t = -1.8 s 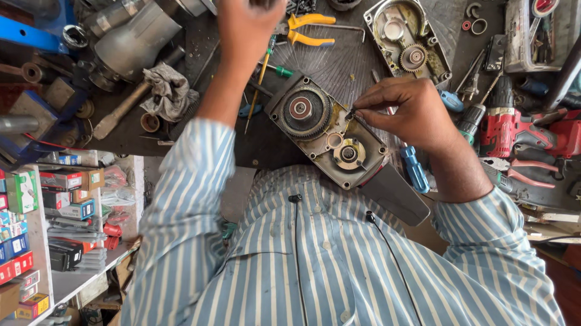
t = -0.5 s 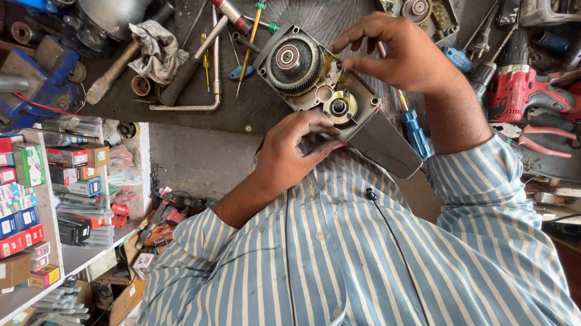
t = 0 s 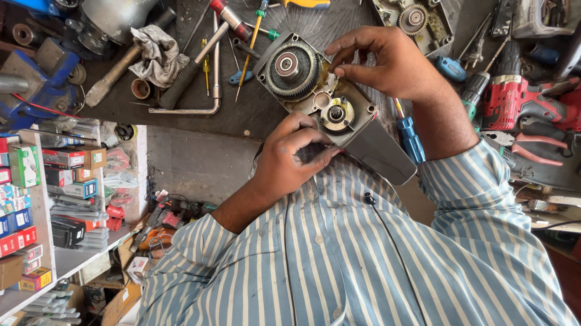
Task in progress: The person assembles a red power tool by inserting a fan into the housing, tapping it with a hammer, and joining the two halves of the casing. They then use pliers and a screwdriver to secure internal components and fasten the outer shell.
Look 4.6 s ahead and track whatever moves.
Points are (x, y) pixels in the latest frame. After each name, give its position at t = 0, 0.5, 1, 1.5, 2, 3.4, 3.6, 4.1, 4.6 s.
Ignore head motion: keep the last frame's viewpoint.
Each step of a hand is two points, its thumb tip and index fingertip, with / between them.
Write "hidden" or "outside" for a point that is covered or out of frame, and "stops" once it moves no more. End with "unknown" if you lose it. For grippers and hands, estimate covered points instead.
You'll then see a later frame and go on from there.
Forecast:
dirty grey rag: (157, 55) (157, 55) (148, 73) (159, 141) (289, 118) (237, 174) (214, 166) (170, 62) (167, 52)
left hand: (337, 155)/(327, 140) (258, 88)/(245, 79) (136, 96)/(137, 85) (142, 109)/(170, 104) (216, 214)/(240, 184) (235, 204)/(234, 180) (236, 166)/(218, 145) (179, 85)/(176, 60) (242, 87)/(247, 76)
right hand: (339, 72)/(332, 53) (394, 38)/(399, 12) (291, 174)/(290, 113) (185, 159)/(185, 115) (279, 125)/(275, 112) (308, 121)/(246, 121) (290, 147)/(217, 106) (478, 77)/(477, 67) (444, 81)/(456, 52)

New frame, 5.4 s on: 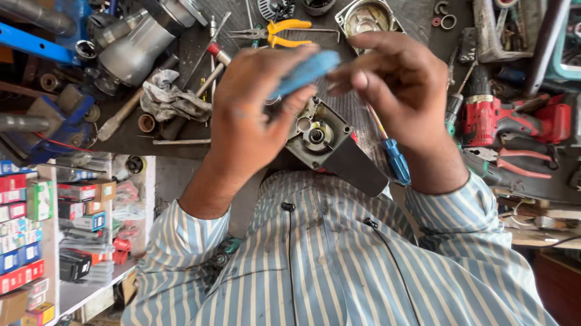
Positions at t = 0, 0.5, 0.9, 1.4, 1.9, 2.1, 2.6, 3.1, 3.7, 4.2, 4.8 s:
blue T-handle hex driver: (304, 74) (272, 67) (274, 65) (289, 66) (285, 57) (295, 58) (291, 54) (281, 52) (272, 55) (288, 63) (285, 77)
left hand: (311, 88)/(304, 48) (278, 76)/(269, 43) (281, 75)/(276, 42) (281, 70)/(296, 46) (297, 45)/(312, 24) (300, 72)/(310, 41) (295, 63)/(304, 45) (299, 100)/(312, 47) (266, 84)/(295, 56) (265, 77)/(299, 44) (271, 69)/(288, 56)
right hand: (353, 74)/(356, 47) (326, 101)/(315, 94) (327, 101)/(315, 94) (327, 102)/(316, 95) (327, 99)/(318, 91) (336, 93)/(327, 83) (332, 94)/(324, 73) (347, 126)/(333, 107) stops

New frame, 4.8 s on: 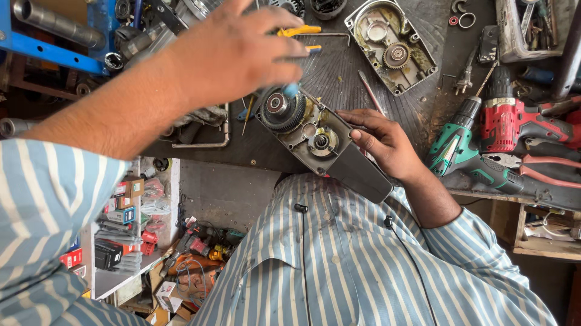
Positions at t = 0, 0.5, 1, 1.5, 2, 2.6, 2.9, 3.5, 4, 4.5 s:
blue T-handle hex driver: (291, 88) (281, 67) (287, 63) (299, 47) (314, 46) (317, 66) (281, 41) (277, 156) (286, 157) (273, 164)
left hand: (278, 80)/(293, 68) (294, 83)/(281, 80) (292, 83)/(276, 48) (316, 34)/(280, 49) (318, 46)/(303, 36) (326, 65)/(312, 55) (299, 62)/(293, 30) (287, 169)/(287, 141) (303, 184)/(314, 184) (272, 140)/(296, 140)
right hand: (353, 135)/(342, 116) (387, 151)/(394, 128) (406, 254)/(423, 244) (376, 217)/(407, 169) (390, 182)/(386, 153) (352, 184)/(384, 155) (352, 186)/(388, 156) (354, 196)/(388, 154) (351, 196)/(383, 153) (346, 190)/(374, 148)

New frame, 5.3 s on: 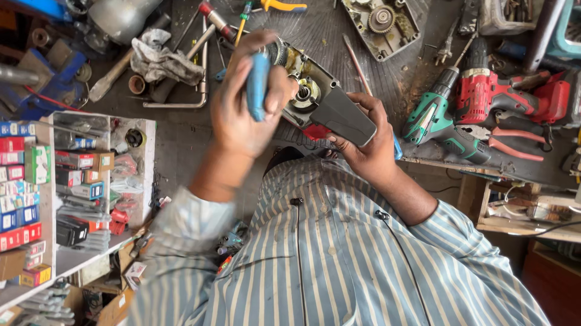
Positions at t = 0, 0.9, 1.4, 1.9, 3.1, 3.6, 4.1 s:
red power tool body with open gear housing: (309, 95) (296, 96) (300, 93) (299, 94) (304, 96) (306, 90) (299, 93)
blue T-handle hex driver: (260, 86) (259, 107) (257, 104) (251, 104) (254, 99) (285, 111) (271, 103)
left hand: (270, 88)/(272, 58) (225, 74)/(230, 55) (253, 102)/(267, 88) (249, 100)/(247, 58) (269, 98)/(309, 74) (318, 109)/(294, 86) (177, 72)/(251, 62)
right hand: (326, 137)/(353, 96) (313, 147)/(338, 106) (319, 143)/(343, 102) (319, 143)/(345, 102) (319, 138)/(347, 96) (323, 135)/(351, 94) (315, 139)/(340, 97)

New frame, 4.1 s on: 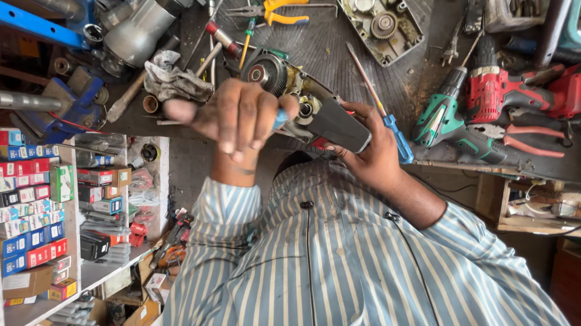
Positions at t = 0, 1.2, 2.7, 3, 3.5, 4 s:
red power tool body with open gear housing: (307, 104) (311, 102) (307, 101) (314, 96) (314, 97) (292, 108)
blue T-handle hex driver: (279, 119) hidden (275, 108) (272, 82) (189, 66) (217, 85)
left hand: (189, 97)/(258, 81) (229, 103)/(247, 124) (282, 105)/(265, 102) (284, 75)/(268, 64) (194, 76)/(174, 52) (215, 103)/(208, 80)
right hand: (325, 148)/(348, 105) (330, 141)/(354, 99) (350, 169)/(344, 149) (348, 156)/(345, 133) (348, 159)/(347, 145) (362, 141)/(361, 123)

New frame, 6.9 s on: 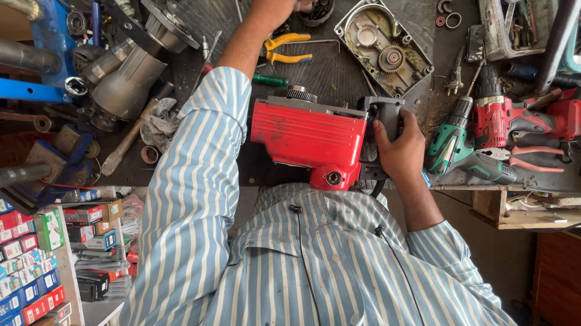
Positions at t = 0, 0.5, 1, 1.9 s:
right hand: (376, 123)/(399, 112) (376, 123)/(399, 112) (386, 130)/(400, 121) (360, 175)/(360, 162)

